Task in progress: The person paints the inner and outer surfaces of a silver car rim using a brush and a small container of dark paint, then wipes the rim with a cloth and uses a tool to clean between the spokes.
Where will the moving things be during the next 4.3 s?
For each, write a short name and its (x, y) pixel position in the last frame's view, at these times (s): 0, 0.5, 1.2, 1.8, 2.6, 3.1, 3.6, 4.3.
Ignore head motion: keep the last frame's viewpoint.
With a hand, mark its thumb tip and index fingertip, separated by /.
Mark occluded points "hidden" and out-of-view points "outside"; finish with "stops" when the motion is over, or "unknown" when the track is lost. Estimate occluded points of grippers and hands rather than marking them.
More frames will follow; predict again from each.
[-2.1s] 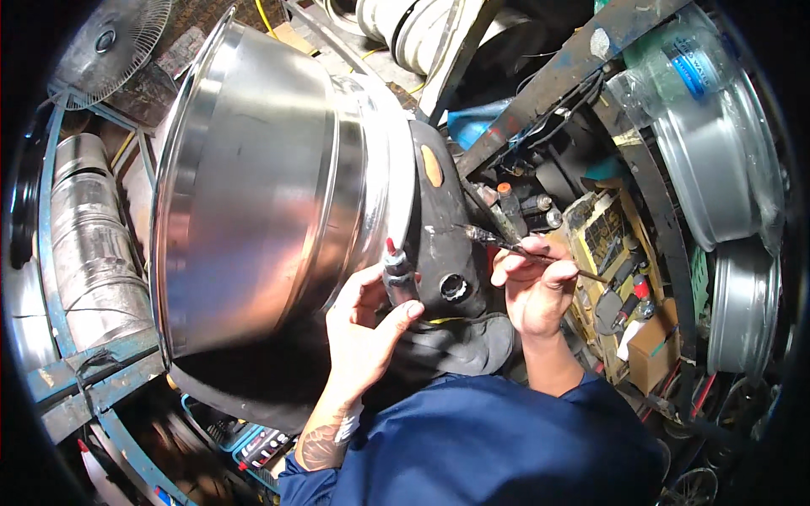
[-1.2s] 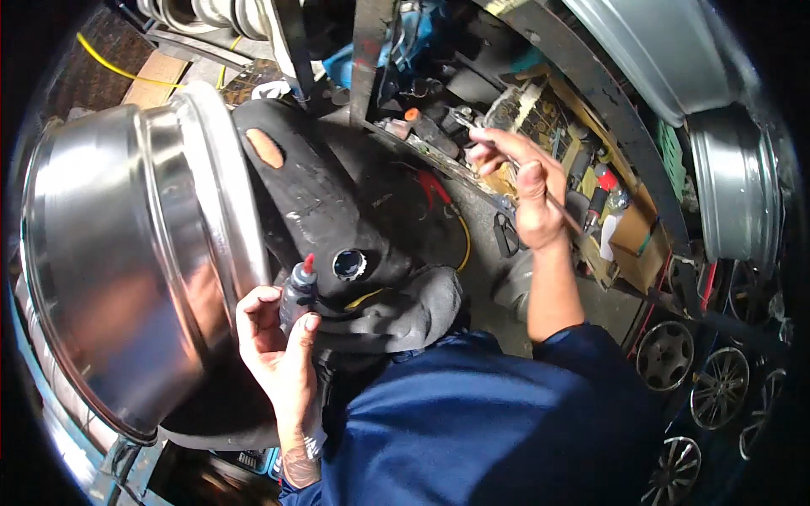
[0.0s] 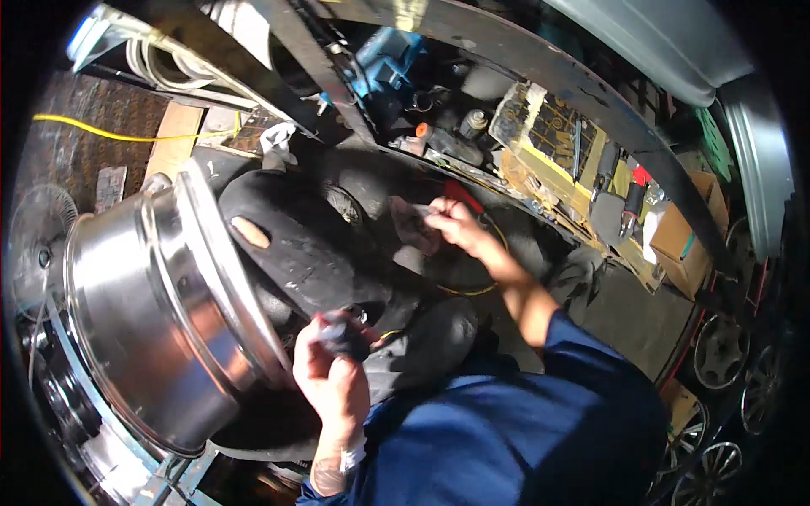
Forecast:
small dark bottle with red nozzle: (342, 339) (323, 319) (280, 359) (301, 355) (324, 370) (331, 360) (331, 358) (331, 351)
thin paintbrush: (453, 219) (405, 314) (303, 345) (324, 323) (434, 278) (392, 305) (430, 288) (412, 311)
stained pale pink cloth: (414, 224) hidden hidden outside (284, 394) (303, 380) (309, 370) (310, 362)
left hand: (333, 351)/(325, 314) (332, 348)/(315, 317) (219, 354)/(237, 291) (297, 371)/(301, 339) (342, 369)/(319, 355) (342, 358)/(326, 342) (338, 358)/(324, 338) (333, 357)/(325, 336)
right hand: (426, 221)/(427, 220) (363, 319)/(334, 309) (286, 384)/(254, 348) (310, 378)/(269, 322) (412, 253)/(414, 279) (392, 293)/(389, 287) (406, 272)/(389, 270) (414, 294)/(402, 293)

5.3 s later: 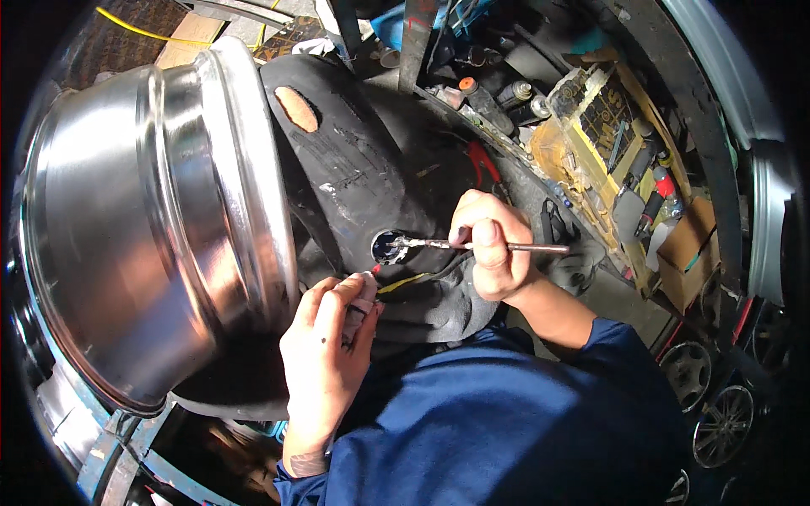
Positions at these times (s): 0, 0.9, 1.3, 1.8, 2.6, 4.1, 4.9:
small dark bottle with red nozzle: (358, 301) (366, 303) (364, 304) (366, 298) (353, 279) hidden hidden
thin paintbrush: (475, 245) (485, 233) (483, 231) (474, 229) (476, 224) (446, 244) (493, 207)
stained pale pink cloth: (358, 307) (366, 309) (364, 310) (367, 305) (349, 286) (346, 292) (351, 315)
left hand: (373, 307)/(356, 278) (369, 323)/(357, 285) (367, 325)/(356, 289) (382, 313)/(355, 281) (368, 310)/(368, 292) (376, 321)/(374, 303) (368, 339)/(340, 311)
right hand: (483, 222)/(464, 229) (522, 192)/(490, 218) (532, 179)/(495, 212) (522, 152)/(495, 203) (512, 131)/(490, 197) (450, 151)/(448, 224) (545, 140)/(504, 183)

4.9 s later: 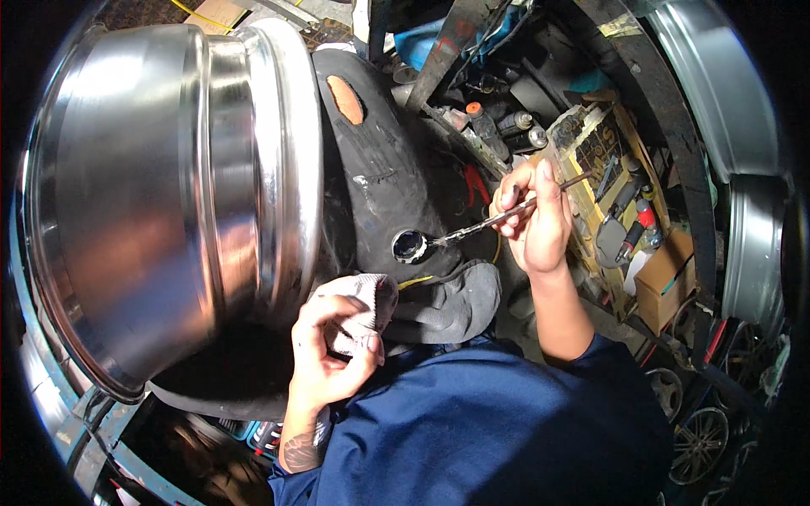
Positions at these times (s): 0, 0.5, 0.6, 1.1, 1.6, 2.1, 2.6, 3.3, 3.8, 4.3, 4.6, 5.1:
thin paintbrush: (504, 216) (491, 230) (491, 228) (492, 231) (493, 237) (496, 233) (488, 238) (486, 237) (490, 240) (493, 241) (493, 247) (462, 225)
left hand: (375, 334)/(353, 302) (375, 322)/(346, 292) (379, 322)/(348, 294) (383, 326)/(353, 297) (382, 314)/(348, 281) (375, 315)/(351, 289) (383, 300)/(360, 276) (381, 306)/(357, 281) (381, 308)/(357, 284) (372, 310)/(343, 285) (368, 314)/(333, 286) (361, 327)/(328, 298)
right hand: (554, 162)/(514, 196) (529, 175)/(487, 216) (528, 173)/(487, 214) (533, 175)/(493, 218) (538, 188)/(498, 221) (530, 202)/(494, 222) (513, 212)/(479, 227) (512, 213)/(478, 226) (514, 211)/(481, 230) (536, 207)/(497, 226) (536, 213)/(498, 227) (421, 271)/(438, 236)

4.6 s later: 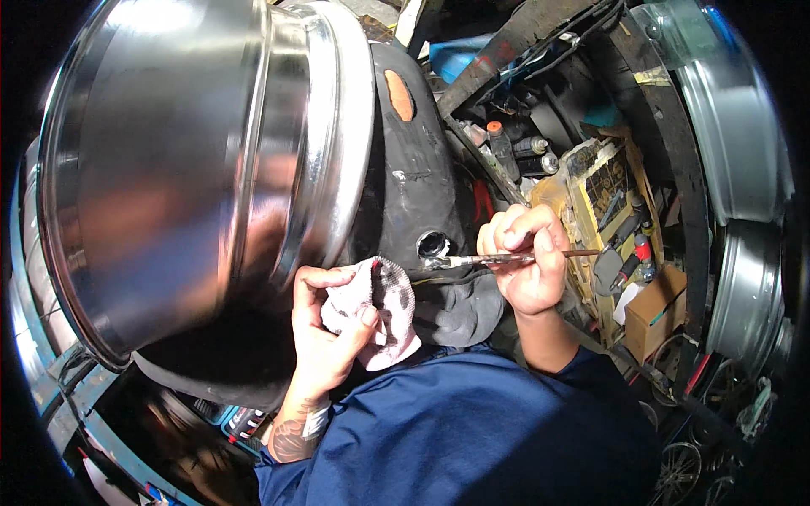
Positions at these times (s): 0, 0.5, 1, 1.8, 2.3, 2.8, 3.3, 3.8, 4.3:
thin paintbrush: (509, 258) (477, 234) (514, 187) (298, 103) hidden (48, 246) (84, 271) (101, 269) (109, 271)
stained pale pink cloth: (375, 310) (361, 314) (357, 321) (175, 486) (125, 418) (122, 405) (122, 408) (117, 410) (113, 408)
small round cap of dark paint: (433, 245) (433, 245) (505, 183) hidden hidden hidden hidden hidden hidden
left hand: (375, 309)/(342, 277) (365, 322)/(335, 289) (358, 329)/(322, 293) (157, 475)/(159, 464) (102, 401)/(98, 401) (104, 385)/(97, 384) (108, 388)/(99, 384) (106, 389)/(99, 384) (101, 383)/(102, 386)
right hand: (553, 230)/(515, 239) (430, 273)/(453, 241) (487, 196)/(503, 181) (500, 145)/(494, 119) unknown

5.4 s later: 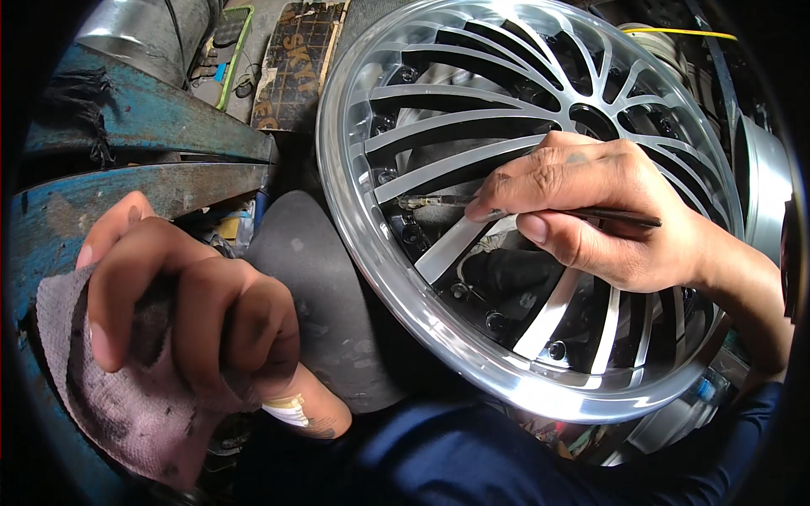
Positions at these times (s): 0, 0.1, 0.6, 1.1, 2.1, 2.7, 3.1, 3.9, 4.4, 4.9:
silver and black spoked car rim: (532, 200) (532, 200) (532, 200) (532, 200) (532, 200) (532, 200) (532, 200) (552, 171) (549, 166) (550, 179)
small dark bottle with red nozzle: hidden hidden hidden hidden hidden hidden hidden (223, 386) (258, 432) (312, 434)
thin paintbrush: (529, 205) (530, 206) (532, 206) (531, 205) (543, 185) hidden hidden (636, 305) (635, 303) (628, 318)
stained pale pink cloth: (127, 392) (126, 390) (127, 389) (130, 395) (132, 393) (179, 359) (204, 414) (282, 393) (324, 427) (366, 429)
left hand: (102, 238)/(103, 281) (103, 243)/(104, 283) (104, 246)/(104, 269) (101, 249)/(106, 277) (100, 267)/(103, 266) (123, 269)/(126, 238) (114, 398)/(132, 348) (194, 419)/(262, 340) (258, 463)/(233, 380) (301, 468)/(285, 385)
right hand: (545, 221)/(499, 205) (547, 220)/(501, 206) (552, 222)/(507, 206) (550, 223)/(503, 205) (568, 199)/(531, 194) unknown

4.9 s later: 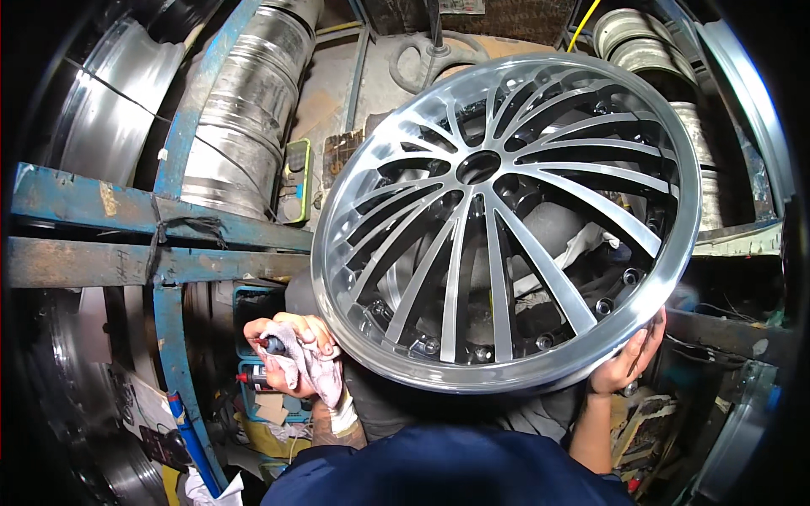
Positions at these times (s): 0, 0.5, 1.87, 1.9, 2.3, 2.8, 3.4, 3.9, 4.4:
silver and black spoked car rim: (504, 221) (506, 221) (428, 243) stops
small dark bottle with red nozzle: (277, 347) (289, 341) (269, 347) (269, 346) (267, 347) (260, 348) stops
thin paintbrush: (645, 335) (642, 333) (514, 310) (509, 306) (501, 309) (486, 304) (481, 303) stops
left hand: (267, 361)/(271, 319) (275, 354)/(273, 314) (264, 366)/(268, 323) (264, 364)/(269, 322) (265, 373)/(269, 325) (260, 375)/(262, 321) (260, 371)/(263, 321) (258, 379)/(262, 324) (260, 381)/(261, 323)
right hand: (645, 334)/(661, 304) (638, 326)/(661, 301) (570, 387)/(595, 326) (569, 374)/(605, 329) (533, 329)/(554, 292) (523, 312)/(531, 283) (521, 311)/(523, 282) (518, 312)/(513, 282) (508, 316)/(516, 283)

